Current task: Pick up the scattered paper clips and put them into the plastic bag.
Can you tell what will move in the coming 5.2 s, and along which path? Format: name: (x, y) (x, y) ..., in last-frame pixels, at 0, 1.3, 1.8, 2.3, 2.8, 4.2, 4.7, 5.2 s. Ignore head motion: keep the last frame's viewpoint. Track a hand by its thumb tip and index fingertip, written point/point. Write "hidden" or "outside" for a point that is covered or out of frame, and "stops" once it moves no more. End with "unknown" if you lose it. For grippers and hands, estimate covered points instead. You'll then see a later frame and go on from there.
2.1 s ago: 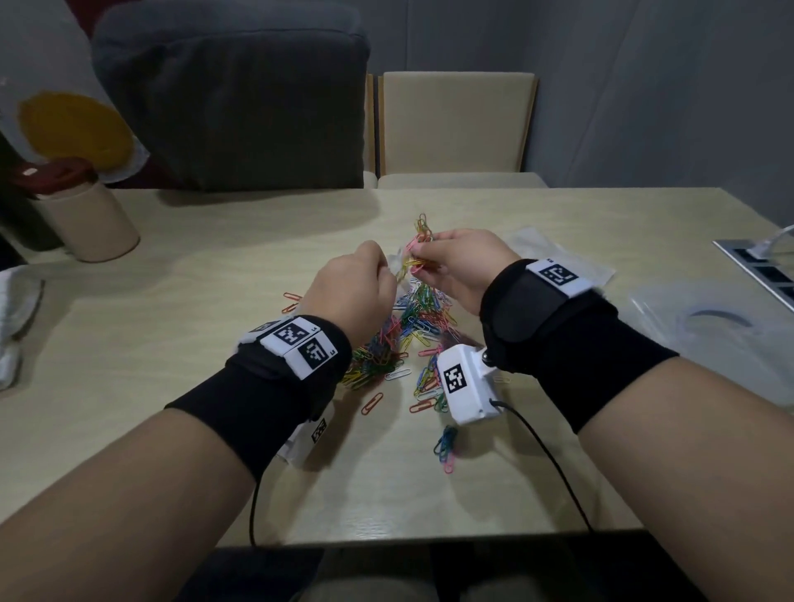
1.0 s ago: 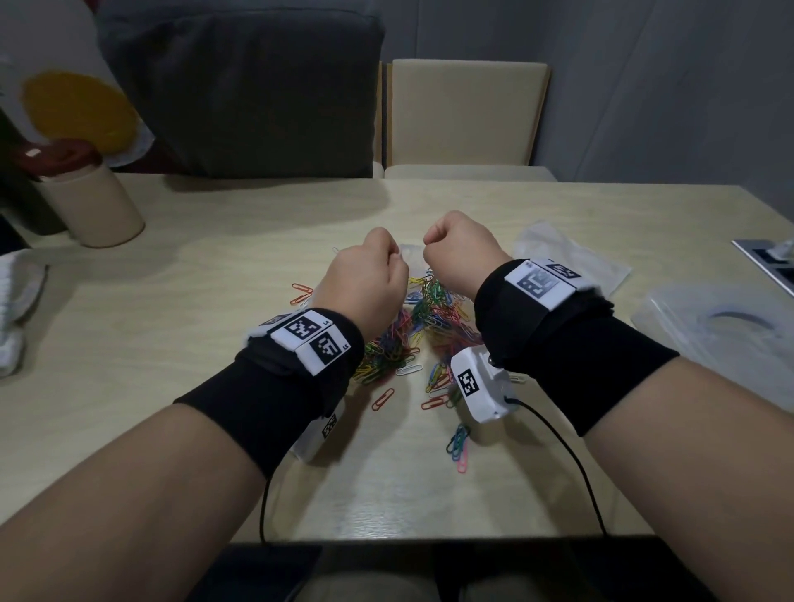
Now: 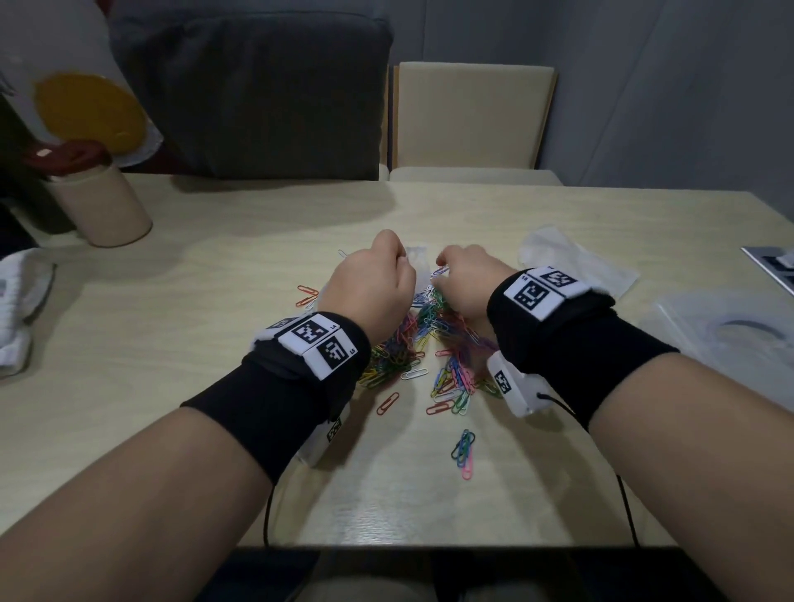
translucent plastic bag: (417, 264) (406, 292) (412, 285) (413, 285) (413, 288) (410, 294) (410, 297) (409, 301)
bunch of colorful paper clips: (431, 320) (429, 289) (422, 292) (437, 347) (450, 347) (422, 282) (418, 292) (425, 341)
left hand: (403, 250)/(400, 257) (401, 259)/(396, 265) (403, 254)/(401, 257) (401, 256)/(400, 243) stops
right hand: (435, 276)/(440, 261) (412, 282)/(411, 272) (425, 279)/(421, 268) (442, 289)/(452, 294) (471, 368)/(492, 362) (420, 271)/(425, 273) (418, 273)/(422, 281) (420, 277)/(415, 262)

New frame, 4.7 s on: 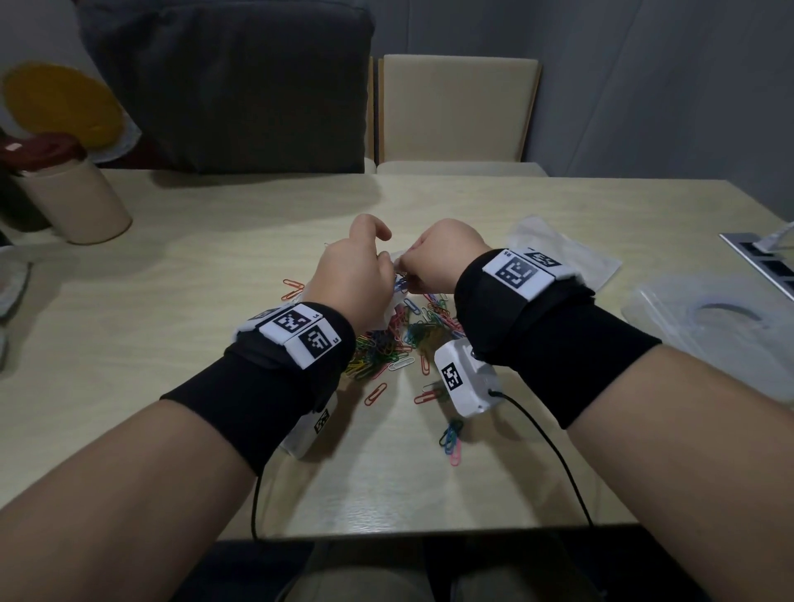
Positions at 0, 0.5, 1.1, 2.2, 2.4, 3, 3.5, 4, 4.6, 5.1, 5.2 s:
bunch of colorful paper clips: (403, 283) (411, 332) (422, 332) (418, 339) (418, 339) (406, 337) (415, 336) (412, 336) (412, 336) (412, 331) (411, 327)
pink paper clip: (455, 454) (455, 454) (455, 454) (494, 451) (474, 442) hidden hidden hidden hidden hidden hidden
right hand: (403, 264)/(407, 271) (405, 268)/(400, 253) (460, 310)/(451, 306) (483, 435)/(509, 405) (471, 437)/(505, 420) (436, 341)/(451, 356) (454, 354)/(468, 354) (461, 313)/(476, 309) (447, 274)/(448, 252) (427, 304)/(423, 297) (405, 310)/(413, 294)

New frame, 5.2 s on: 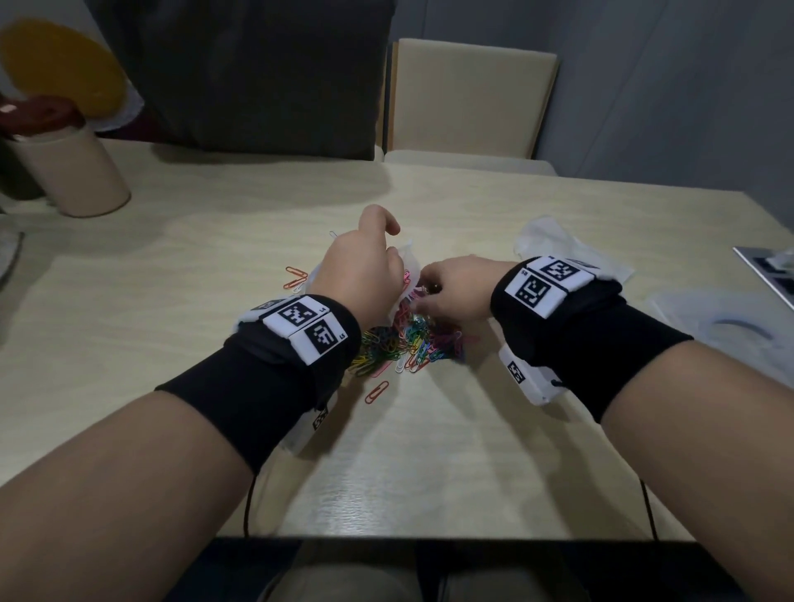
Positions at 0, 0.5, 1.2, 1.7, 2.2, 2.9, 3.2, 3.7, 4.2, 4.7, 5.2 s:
translucent plastic bag: (408, 269) (407, 274) (402, 283) (401, 294) (365, 271) (267, 249) (248, 257) (264, 280) (251, 279) (238, 279) (342, 305)
bunch of colorful paper clips: (417, 325) (414, 331) (410, 250) (408, 262) (367, 336) (367, 336) (367, 336) (344, 346) (359, 301) (367, 316) (384, 317)
left hand: (388, 245)/(392, 226) (387, 244)/(391, 225) (390, 239)/(394, 219) (391, 233)/(395, 212) (352, 202)/(355, 185) (231, 135)/(229, 113) (200, 146)/(201, 124) (253, 189)/(259, 169) (299, 213)/(302, 194) (339, 228)/(341, 208) (358, 245)/(362, 239)
right hand: (412, 307)/(420, 291) (434, 314)/(426, 304) (407, 264)/(415, 257) (401, 250)/(397, 256) (419, 240)/(414, 249) (337, 265)/(336, 254) (293, 297)/(284, 275) (337, 312)/(353, 309) (344, 343)/(327, 325) (351, 347)/(354, 339) (396, 326)/(404, 299)

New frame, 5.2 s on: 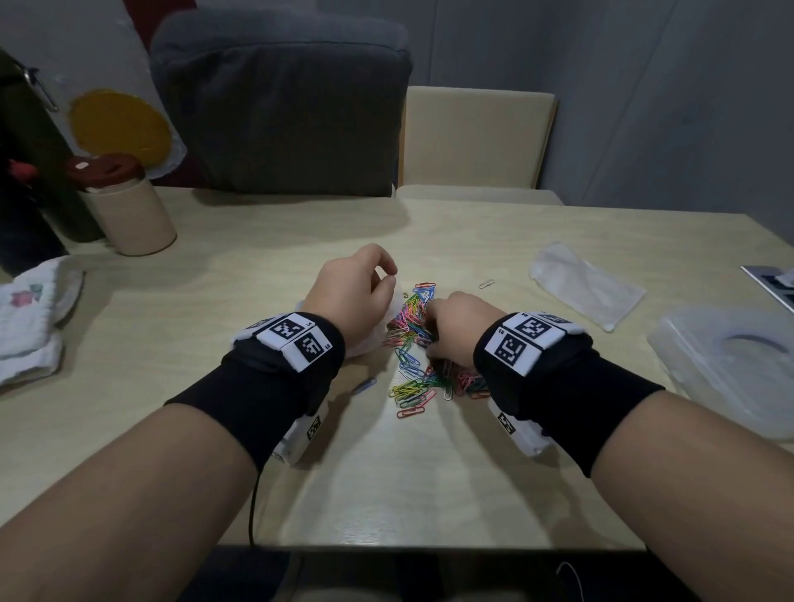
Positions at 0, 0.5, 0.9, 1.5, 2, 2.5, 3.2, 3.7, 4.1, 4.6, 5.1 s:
translucent plastic bag: (376, 329) (378, 324) (374, 330) (374, 333) (373, 334) (377, 318) (358, 297) (315, 288) (318, 287) (332, 296) (342, 301)
bunch of colorful paper clips: (419, 338) (429, 312) (413, 289) (400, 290) (390, 301) (392, 299) (393, 332) stops
left hand: (390, 274)/(394, 268) (381, 267)/(390, 253) (383, 264)/(389, 245) (382, 263)/(388, 244) (383, 259)/(390, 241) (375, 256)/(383, 238) (336, 235)/(342, 219) (285, 210)/(293, 193) (291, 218)/(299, 202) (311, 237)/(318, 218) (323, 244)/(330, 226)
right hand: (425, 348)/(431, 323) (429, 306)/(441, 293) (402, 280)/(403, 280) (405, 286)/(400, 281) (394, 301)/(385, 301) (410, 284)/(408, 296) (413, 262)/(407, 274) (380, 281)/(373, 272) unknown

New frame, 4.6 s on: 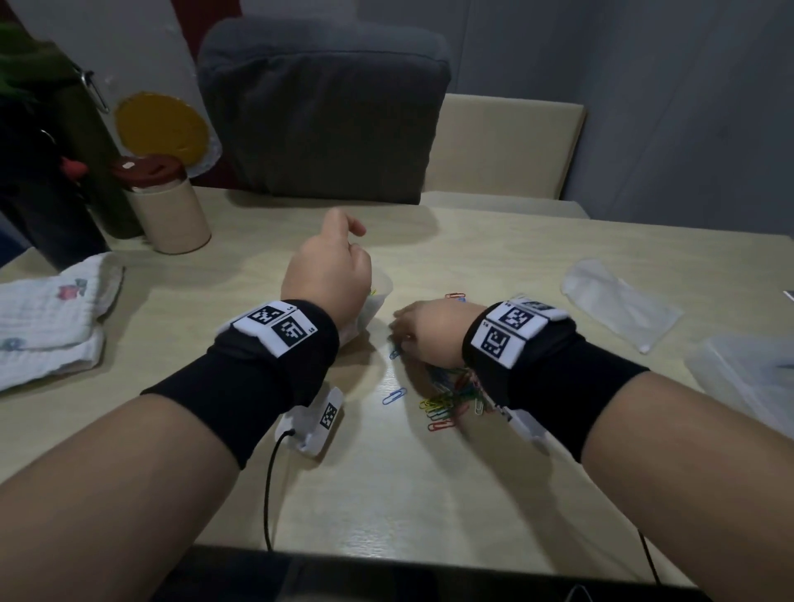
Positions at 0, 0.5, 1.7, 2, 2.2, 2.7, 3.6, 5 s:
translucent plastic bag: (368, 304) (378, 310) (320, 313) (322, 313) (411, 344) stops
bunch of colorful paper clips: (452, 385) (452, 385) (498, 333) (490, 330) (496, 338) (483, 358) (475, 320) (468, 351)
left hand: (352, 245)/(359, 227) (363, 253)/(370, 235) (401, 269)/(405, 253) (402, 269)/(407, 253) (423, 276)/(428, 261) (443, 292)/(450, 278) (434, 285)/(443, 271) (433, 282)/(444, 274)
right hand: (406, 342)/(399, 336) (396, 400)/(391, 384) (413, 426)/(403, 375) (444, 389)/(439, 377) (433, 420)/(422, 393) (461, 380)/(477, 336) (452, 314)/(453, 309) (463, 365)/(479, 337)

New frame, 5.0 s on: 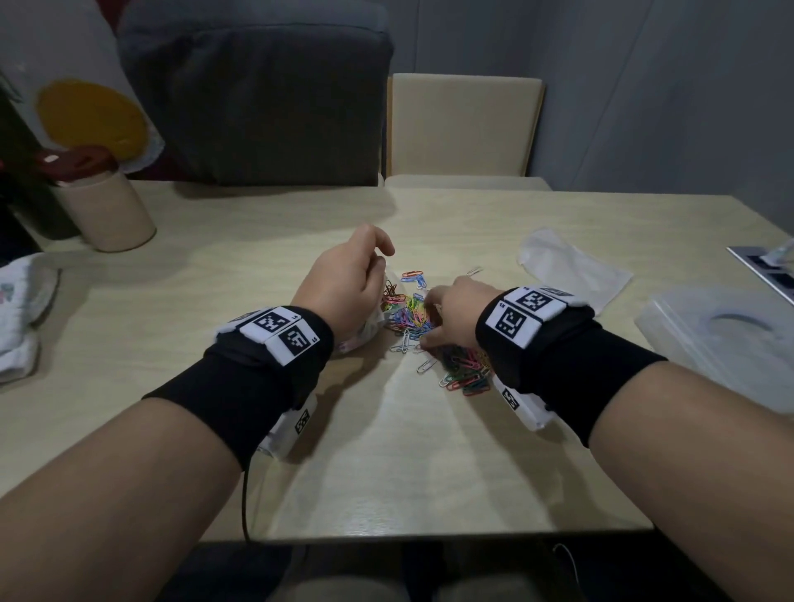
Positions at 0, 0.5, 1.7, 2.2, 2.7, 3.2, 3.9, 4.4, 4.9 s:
bunch of colorful paper clips: (419, 325) (415, 320) (416, 324) (416, 324) (441, 351) (414, 280) (389, 292) (452, 362) (427, 345)
left hand: (379, 259)/(390, 250) (377, 273)/(395, 273) (372, 264)/(387, 246) (366, 262)/(380, 244) (364, 261)/(377, 243) (363, 258)/(374, 240) (364, 264)/(370, 238) (369, 265)/(377, 242) (374, 268)/(381, 243)
right hand: (419, 341)/(436, 312) (428, 336)/(425, 314) (397, 266)/(396, 258) (405, 301)/(405, 305) (425, 321)/(421, 317) (407, 276)/(411, 274) (391, 287)/(384, 279) (446, 329)/(492, 327) (451, 350)/(455, 333)

